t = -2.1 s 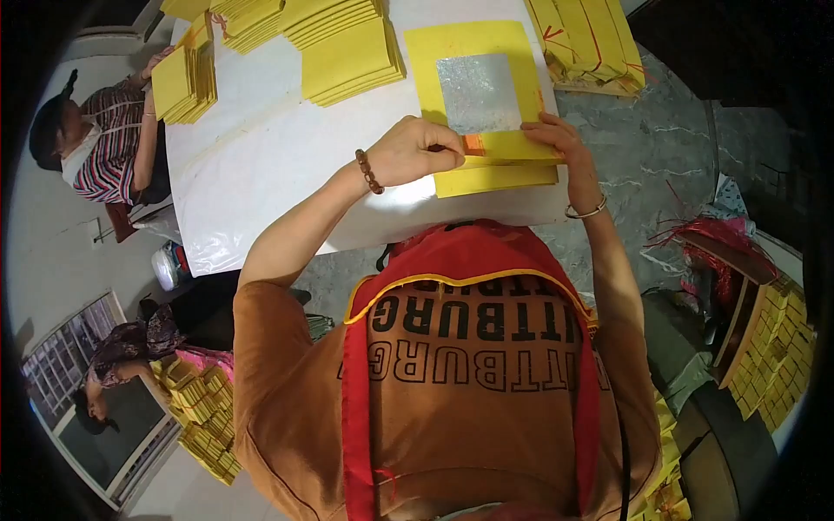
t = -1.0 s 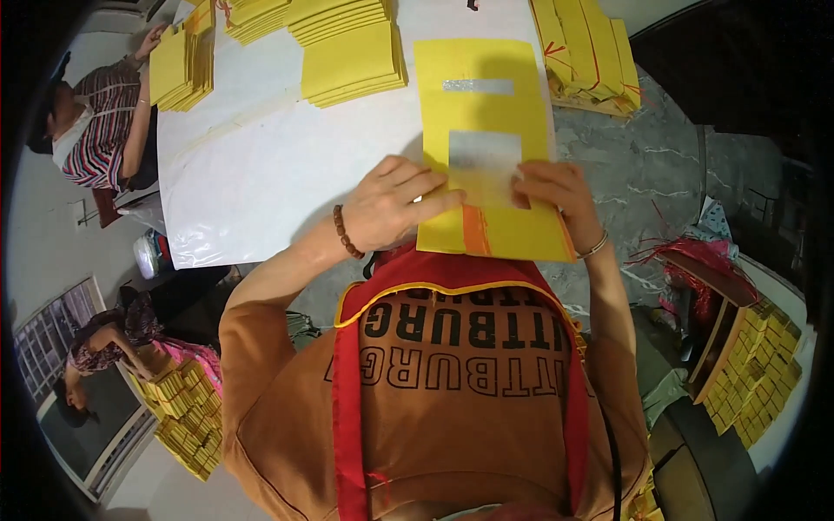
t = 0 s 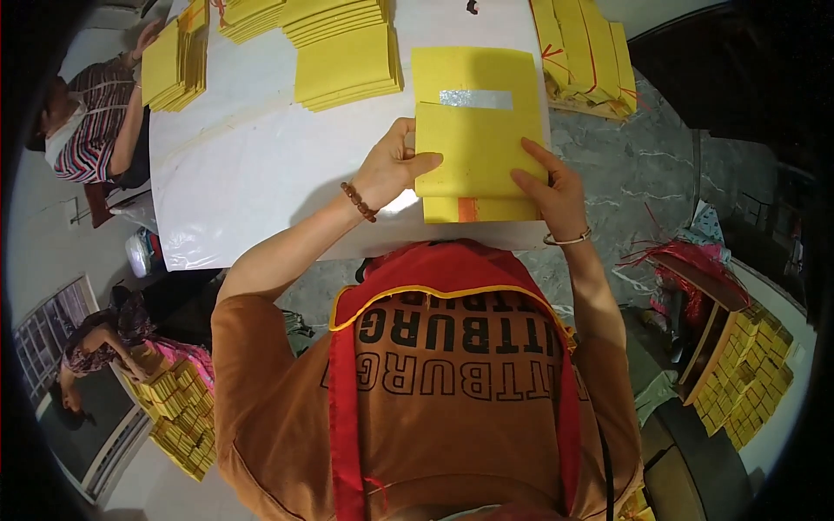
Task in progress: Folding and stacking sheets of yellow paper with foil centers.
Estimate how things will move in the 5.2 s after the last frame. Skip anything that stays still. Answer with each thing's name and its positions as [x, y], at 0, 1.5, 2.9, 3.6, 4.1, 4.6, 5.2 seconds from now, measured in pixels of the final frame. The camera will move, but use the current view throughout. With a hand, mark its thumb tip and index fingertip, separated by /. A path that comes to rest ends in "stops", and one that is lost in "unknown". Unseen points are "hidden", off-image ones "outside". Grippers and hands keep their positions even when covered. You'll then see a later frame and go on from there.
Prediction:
yellow paper sheets with foil center: [480, 151] [354, 61] [339, 58] stops
yellow paper sheets with foil center: hidden [476, 130] [476, 130] [477, 125] [478, 126] [479, 124] [487, 160]
left hand: [437, 157]/[430, 135] [343, 82]/[368, 49] [452, 218]/[473, 192] [457, 186]/[458, 187] [453, 184]/[450, 188] [431, 178]/[456, 154] [431, 179]/[424, 178]
right hand: [516, 174]/[521, 144] [578, 181]/[567, 151] [532, 179]/[523, 162] [562, 169]/[527, 163] [564, 167]/[530, 158] [529, 182]/[529, 166] [516, 200]/[515, 179]

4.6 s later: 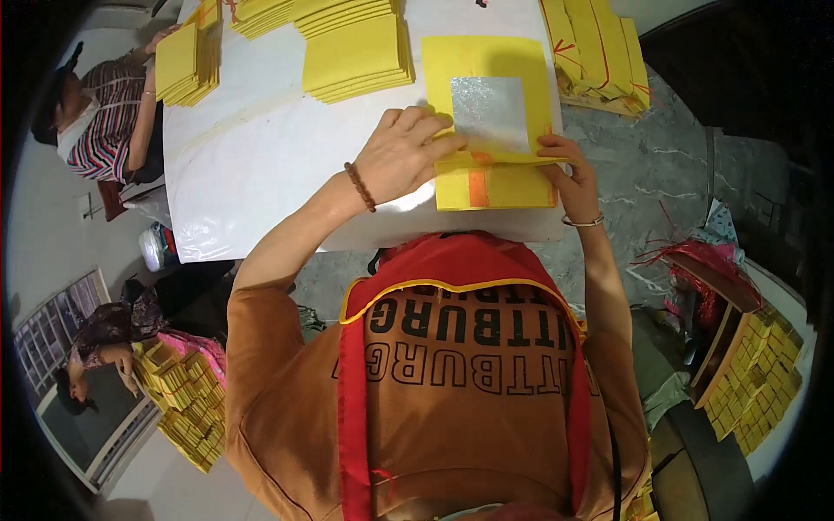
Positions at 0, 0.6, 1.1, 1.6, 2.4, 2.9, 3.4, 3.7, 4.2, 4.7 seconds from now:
yellow paper sheets with foil center: [490, 111] [499, 146] [488, 138] [493, 136] [489, 138] [400, 58] [351, 56] stops
left hand: [443, 166]/[468, 141] [443, 167]/[436, 167] [450, 142]/[450, 132] [470, 163]/[470, 123] [485, 199]/[504, 151] [387, 89]/[414, 54] [352, 82]/[370, 52] [363, 93]/[372, 54] [430, 152]/[451, 118] [469, 179]/[468, 171]
right hand: [542, 171]/[541, 155] [529, 188]/[527, 167] [531, 159]/[543, 126] [530, 158]/[543, 128] [513, 214]/[519, 174] [582, 175]/[571, 146] [566, 172]/[549, 160] [562, 170]/[550, 152] [554, 160]/[538, 148] [566, 161]/[540, 150]

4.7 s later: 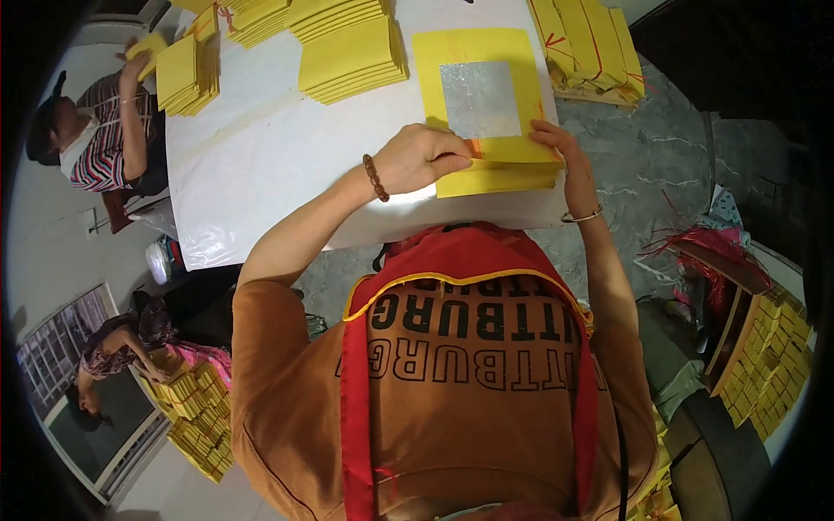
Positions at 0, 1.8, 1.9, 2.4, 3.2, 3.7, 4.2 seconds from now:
yellow paper sheets with foil center: [480, 100] [490, 122] [491, 121] [486, 119] [484, 121] [487, 120] [364, 41]
left hand: [467, 166]/[466, 159] [446, 134]/[451, 130] [448, 131]/[454, 127] [448, 123]/[452, 119] [496, 197]/[513, 137] [491, 168]/[502, 124] [346, 60]/[365, 25]
right hand: [563, 143]/[536, 135] [530, 148]/[534, 115] [530, 148]/[536, 111] [525, 137]/[531, 109] [522, 154]/[532, 118] [510, 188]/[524, 144] [582, 144]/[567, 124]

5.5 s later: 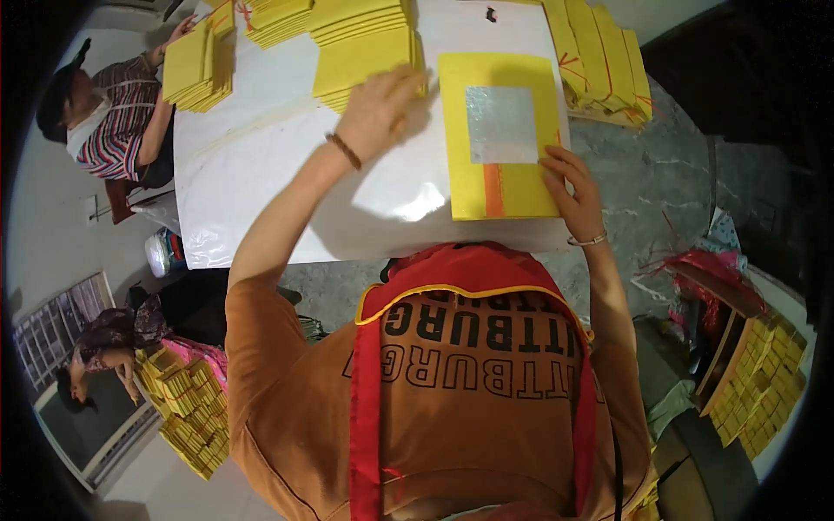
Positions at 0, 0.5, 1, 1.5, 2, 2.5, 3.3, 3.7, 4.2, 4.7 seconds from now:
yellow paper sheets with foil center: [502, 128] [500, 127] [499, 124] [498, 126] [500, 124] [503, 119] [505, 161] [502, 157] stops
left hand: [404, 121]/[426, 77] [484, 201]/[494, 180] [480, 184]/[486, 175] [474, 223]/[504, 197] [476, 191]/[481, 183] [470, 172]/[478, 133] [471, 174]/[469, 170] [475, 161]/[475, 144] [458, 140]/[449, 111] [507, 230]/[527, 174]
right hand: [549, 178]/[546, 163] [568, 164]/[545, 162] [573, 167]/[546, 158] [576, 177]/[552, 161] [564, 194]/[555, 158] [541, 167]/[548, 153] [540, 190]/[540, 166] [540, 174]/[544, 148] [538, 173]/[542, 147] [540, 187]/[550, 155]

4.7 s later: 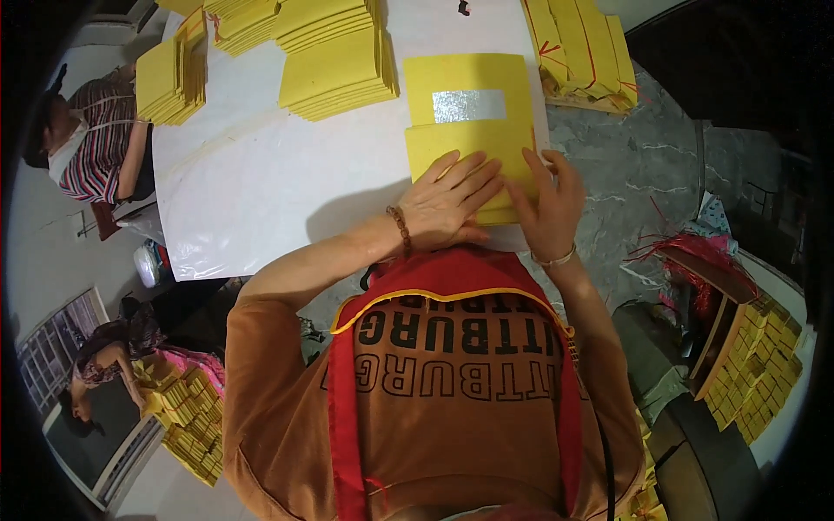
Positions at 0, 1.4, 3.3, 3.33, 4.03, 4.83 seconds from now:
yellow paper sheets with foil center: [470, 163] [326, 59] stops
yellow paper sheets with foil center: hidden [475, 126] [470, 124] [469, 123] [471, 119] [481, 167]
left hand: [482, 235]/[501, 178] [331, 82]/[345, 56] [457, 209]/[477, 186] [455, 202]/[472, 181] [450, 173]/[451, 176] [421, 203]/[454, 191]
right hand: [515, 190]/[526, 156] [558, 179]/[538, 166] [532, 176]/[521, 166] [537, 175]/[522, 166] [557, 165]/[526, 154] [529, 200]/[526, 179]

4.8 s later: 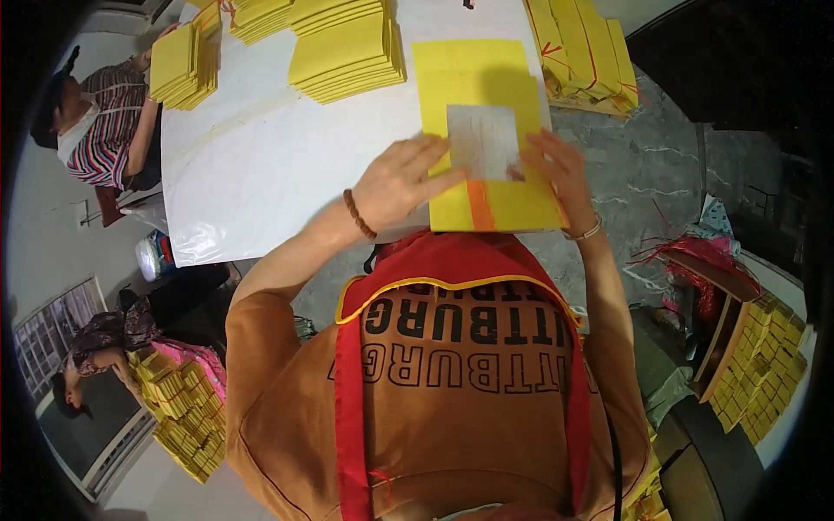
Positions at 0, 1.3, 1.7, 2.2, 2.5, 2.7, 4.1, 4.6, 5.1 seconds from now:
yellow paper sheets with foil center: [486, 147] [477, 123] [475, 122] [477, 122] [474, 119] [473, 110] [343, 46] stops
left hand: [429, 176]/[461, 163] [436, 125]/[427, 108] [477, 196]/[491, 144] [475, 188]/[486, 144] [479, 160]/[499, 128] [462, 132]/[486, 102] [359, 84]/[357, 43] [362, 77]/[356, 42] [364, 77]/[358, 40]
right hand: [534, 176]/[530, 154] [519, 138]/[523, 113] [517, 136]/[522, 113] [486, 195]/[499, 150] [555, 148]/[539, 123] [594, 146]/[579, 115] [559, 147]/[543, 136] stops

